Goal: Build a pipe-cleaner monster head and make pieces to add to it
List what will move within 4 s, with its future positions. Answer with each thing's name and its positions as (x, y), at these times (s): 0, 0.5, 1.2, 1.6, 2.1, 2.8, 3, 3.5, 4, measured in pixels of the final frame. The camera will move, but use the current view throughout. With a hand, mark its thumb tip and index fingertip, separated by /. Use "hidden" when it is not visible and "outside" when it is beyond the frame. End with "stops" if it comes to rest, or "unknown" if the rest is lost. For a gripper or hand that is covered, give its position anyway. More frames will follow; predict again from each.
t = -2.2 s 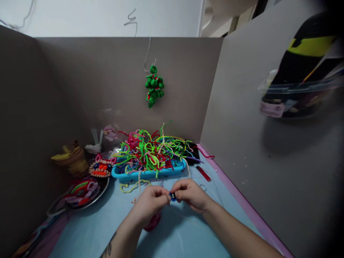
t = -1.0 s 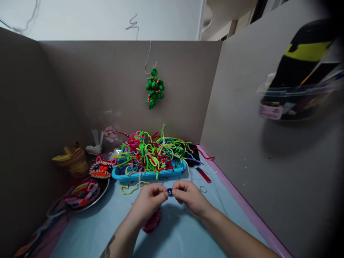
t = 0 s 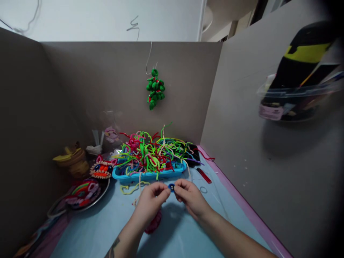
small blue pipe-cleaner eye piece: (171, 187) (173, 196) outside (157, 255) (163, 245) (165, 253) (165, 255) stops
left hand: (172, 190)/(170, 196) (168, 185)/(168, 184) outside/(169, 247) outside outside/(162, 244) outside/(164, 244) outside/(164, 248) stops
right hand: (172, 186)/(175, 191) (172, 195)/(176, 197) outside (160, 256)/outside (166, 248)/(169, 249) (167, 251)/(169, 253) (166, 255)/(169, 256) (164, 254)/(167, 251) (164, 256)/(167, 254)

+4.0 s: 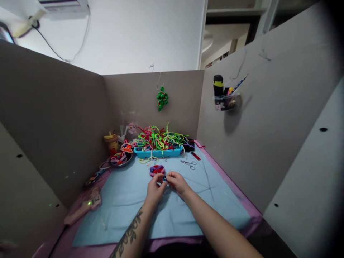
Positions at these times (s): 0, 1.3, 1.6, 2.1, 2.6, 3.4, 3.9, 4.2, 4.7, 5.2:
left hand: (166, 182)/(165, 176) (164, 179)/(166, 179) (163, 179)/(165, 178) (162, 179)/(165, 178) (162, 178)/(164, 173) (164, 182)/(167, 177) (166, 180)/(167, 174) (168, 180)/(169, 180) (170, 182)/(169, 187) (167, 179)/(165, 182)

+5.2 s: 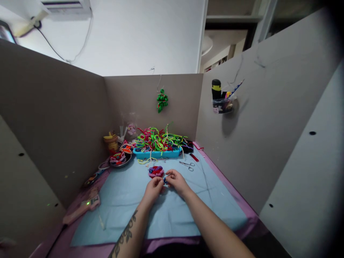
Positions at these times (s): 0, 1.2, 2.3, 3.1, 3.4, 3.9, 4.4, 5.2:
small blue pipe-cleaner eye piece: (165, 181) (164, 179) (165, 179) (165, 178) (165, 179) (163, 170) stops
left hand: (166, 179)/(164, 183) (163, 178)/(161, 184) (162, 177)/(162, 180) (165, 180)/(164, 183) (165, 180)/(165, 182) (146, 174)/(144, 174) (144, 176)/(142, 176) (145, 175)/(142, 176)
right hand: (165, 177)/(167, 175) (165, 178)/(166, 178) (165, 180)/(164, 178) (166, 176)/(166, 177) (164, 179)/(167, 180) (161, 170)/(164, 171) (161, 167)/(161, 166) (160, 167)/(160, 167)

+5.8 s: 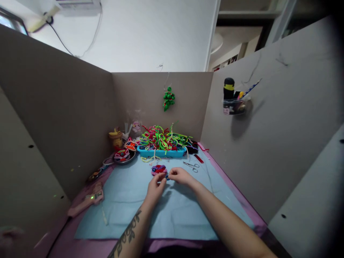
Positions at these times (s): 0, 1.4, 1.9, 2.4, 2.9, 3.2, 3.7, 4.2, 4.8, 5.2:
left hand: (166, 179)/(165, 175) (167, 179)/(163, 178) (170, 181)/(168, 182) (169, 180)/(167, 184) (167, 179)/(166, 182) (168, 180)/(166, 184) (168, 180)/(167, 183) (168, 180)/(167, 183) (166, 179)/(165, 179) (168, 180)/(167, 182)

